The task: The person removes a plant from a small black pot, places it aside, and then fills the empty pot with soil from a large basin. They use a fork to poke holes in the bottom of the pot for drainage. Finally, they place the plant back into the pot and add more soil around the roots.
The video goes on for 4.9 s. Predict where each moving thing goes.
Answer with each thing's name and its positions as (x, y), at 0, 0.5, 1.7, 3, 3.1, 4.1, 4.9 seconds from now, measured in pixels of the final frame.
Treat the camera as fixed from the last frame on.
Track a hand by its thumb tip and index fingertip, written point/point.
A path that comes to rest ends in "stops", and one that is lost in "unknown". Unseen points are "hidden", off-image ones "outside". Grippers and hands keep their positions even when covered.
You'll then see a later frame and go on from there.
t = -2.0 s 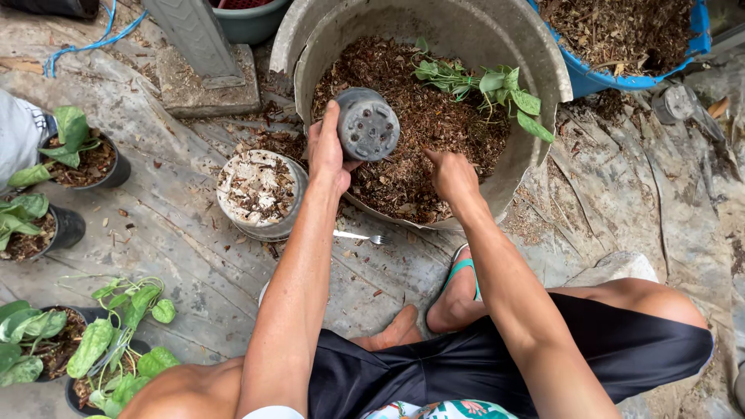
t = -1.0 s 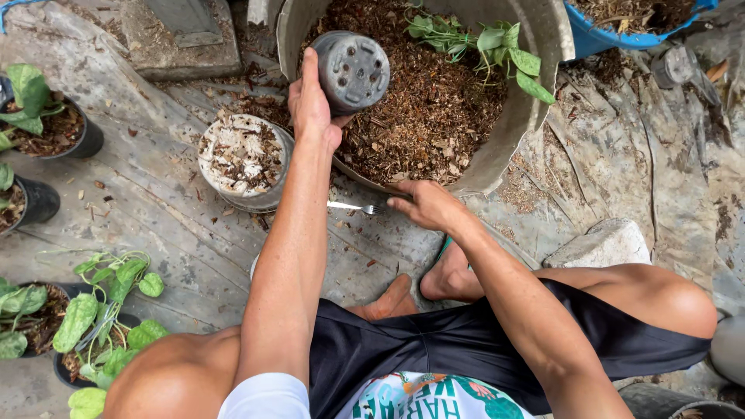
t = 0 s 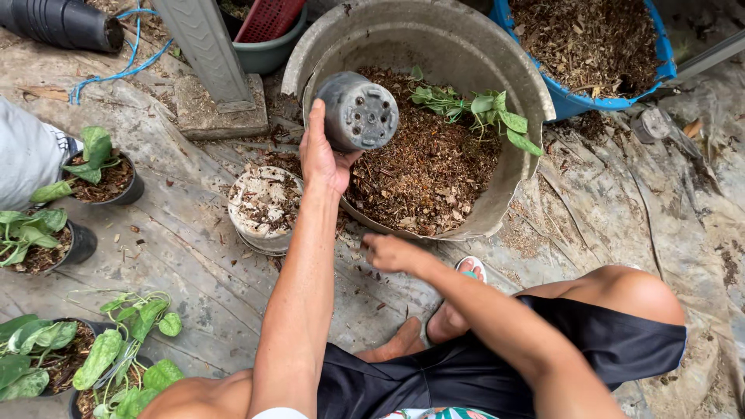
small black plastic pot: (357, 112) (378, 113) (400, 104) (384, 108) (383, 106) (387, 117) (382, 117)
small metal fork: (373, 206) (434, 123) (519, 149) hidden hidden (448, 180) (514, 175)
left hand: (316, 104)/(325, 104) (340, 105)/(351, 107) (358, 106)/(371, 106) (362, 108)/(377, 97) (353, 110)/(375, 98) (353, 117)/(386, 109) (356, 111)/(372, 109)
right hand: (368, 255)/(363, 243) (448, 140)/(446, 122) (442, 154)/(448, 150) (426, 142)/(433, 150) (422, 133)/(421, 153) (426, 142)/(422, 157) (439, 162)/(437, 148)

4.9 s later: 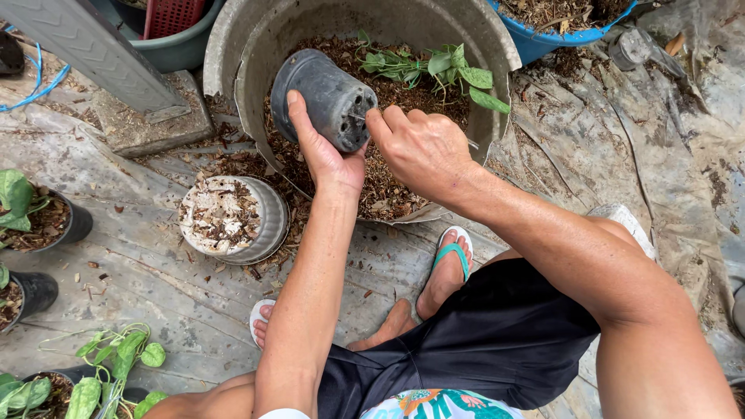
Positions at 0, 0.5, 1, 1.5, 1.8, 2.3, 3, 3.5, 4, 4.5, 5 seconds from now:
small black plastic pot: (324, 100) (325, 92) (328, 89) (320, 90) (328, 92) (328, 97) (284, 96) (315, 93) (310, 95) (313, 92) (322, 95)
small metal fork: (470, 143) (464, 153) (413, 141) (368, 131) (471, 150) (402, 158) (384, 134) (377, 116) (372, 141) (360, 142) (380, 123)
left hand: (289, 100)/(313, 91) (295, 107)/(319, 85) (294, 107)/(316, 82) (285, 110)/(315, 81) (288, 105)/(319, 82) (282, 108)/(320, 88) (240, 115)/(268, 86) (274, 111)/(292, 87) (265, 110)/(299, 90) (273, 112)/(302, 87) (286, 112)/(308, 83)
right hand: (390, 141)/(385, 126) (374, 143)/(384, 135) (367, 133)/(375, 138) (369, 130)/(375, 150) (384, 135)/(397, 135) (379, 120)/(374, 137) (387, 137)/(393, 150) (396, 130)/(401, 131) (384, 154)/(397, 154) (365, 144)/(364, 162) (382, 131)/(395, 136)

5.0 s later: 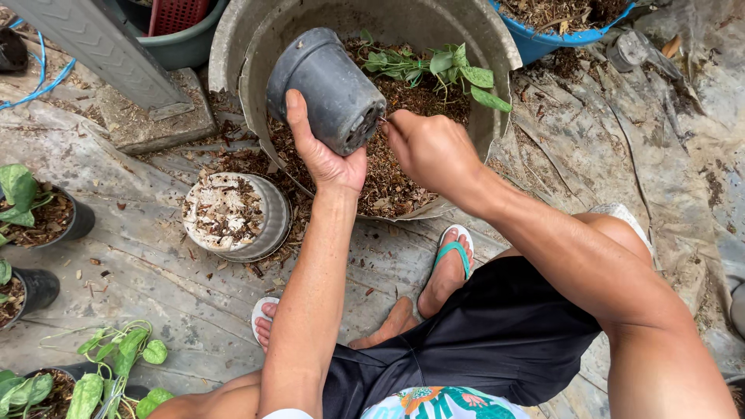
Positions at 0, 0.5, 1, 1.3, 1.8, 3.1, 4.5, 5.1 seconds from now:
small black plastic pot: (326, 91) (339, 91) (344, 93) (341, 92) (332, 94) (335, 93) (343, 94) (332, 100)
small metal fork: (384, 120) (386, 117) (471, 166) (405, 182) (405, 190) (379, 134) (418, 173) (381, 139)
left hand: (291, 106)/(312, 78) (314, 104)/(320, 91) (315, 104)/(334, 87) (300, 106)/(337, 88) (289, 119)/(327, 90) (296, 111)/(320, 85) (304, 111)/(343, 91) (290, 120)/(322, 90)
right hand: (386, 127)/(399, 133) (391, 130)/(405, 131) (380, 157)/(393, 154) (375, 145)/(378, 164) (375, 150)/(378, 174) (396, 148)/(406, 149) (386, 129)/(382, 151) (375, 150)/(380, 145)

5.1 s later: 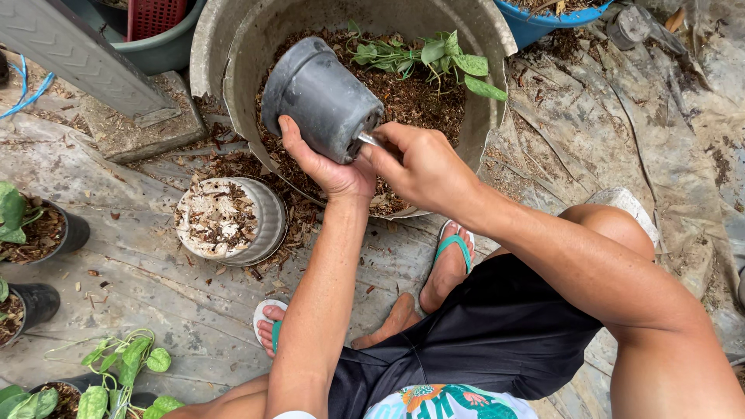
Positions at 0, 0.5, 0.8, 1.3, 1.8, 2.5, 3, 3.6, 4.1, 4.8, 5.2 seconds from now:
small black plastic pot: (322, 100) (318, 98) (297, 97) (306, 104) (319, 97) (327, 96) (316, 93) (317, 89) (329, 89) (337, 100) (341, 108)
small metal fork: (372, 141) (408, 171) (391, 174) (357, 127) (365, 126) (374, 126) (366, 137) (376, 128) (390, 117) (382, 133) (374, 150)
left hand: (278, 124)/(312, 90) (275, 121)/(315, 93) (260, 131)/(282, 104) (263, 123)/(301, 92) (296, 111)/(280, 99) (292, 122)/(312, 92) (290, 123)/(313, 87) (284, 125)/(315, 87) (290, 117)/(329, 86) (316, 123)/(340, 94) (310, 130)/(338, 98)
right hand: (367, 152)/(372, 146) (374, 143)/(370, 170) (373, 157)/(370, 187) (393, 154)/(372, 115) (417, 143)/(388, 106) (401, 140)/(382, 113) (374, 144)/(369, 125) (385, 145)/(397, 138) (397, 124)/(407, 115) (393, 132)/(401, 141) (392, 145)/(388, 158)

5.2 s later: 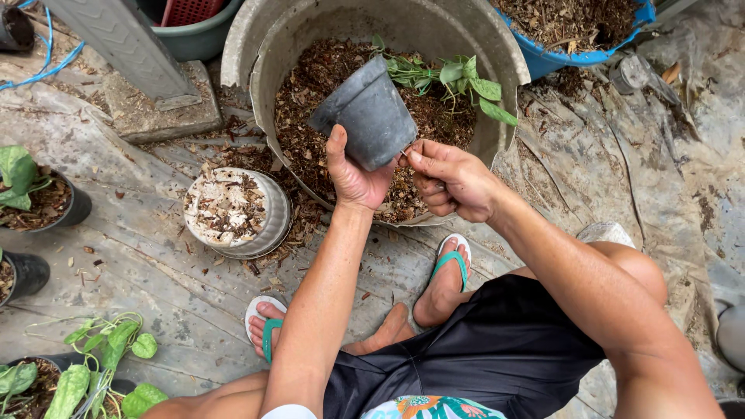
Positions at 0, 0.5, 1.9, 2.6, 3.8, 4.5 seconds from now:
small black plastic pot: (365, 114) (277, 95) (397, 124) (419, 141) (315, 146) (324, 171)
small metal fork: (404, 154) (374, 193) (353, 262) stops
left hand: (336, 131)/(363, 104) (246, 109)/(276, 86) (423, 144)/(342, 81) (427, 182)/(385, 116) (267, 148)/(296, 129) (276, 151)/(306, 142)
right hand: (413, 153)/(407, 165) (390, 195)/(389, 207) (432, 155)/(448, 130) (459, 67)/(460, 38) (379, 123)/(374, 102) (351, 167)/(340, 132)

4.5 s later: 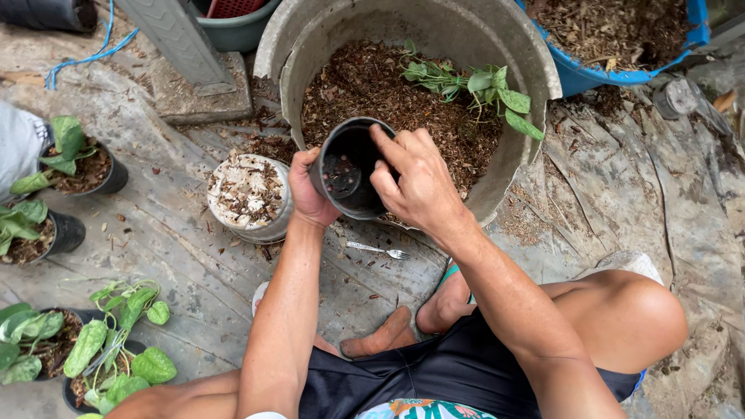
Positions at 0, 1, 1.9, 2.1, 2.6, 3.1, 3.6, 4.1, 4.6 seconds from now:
small black plastic pot: (355, 169) (345, 170) (341, 183) (341, 179) (320, 156) (335, 144) (359, 171) (378, 182) (330, 150)
left hand: (312, 145)/(342, 139) (299, 143)/(329, 130) (306, 148)/(324, 133) (305, 151)/(322, 136) (271, 141)/(298, 131) (291, 135)/(319, 123) (321, 144)/(349, 136) (335, 154)/(359, 140) (284, 144)/(308, 136)
right hand: (383, 168)/(377, 133) (398, 179)/(369, 145) (363, 253)/(340, 190) (353, 264)/(334, 207) (401, 186)/(413, 163) (408, 280)/(427, 218) (409, 196)/(389, 183) (373, 248)/(360, 225) (427, 208)/(423, 178)

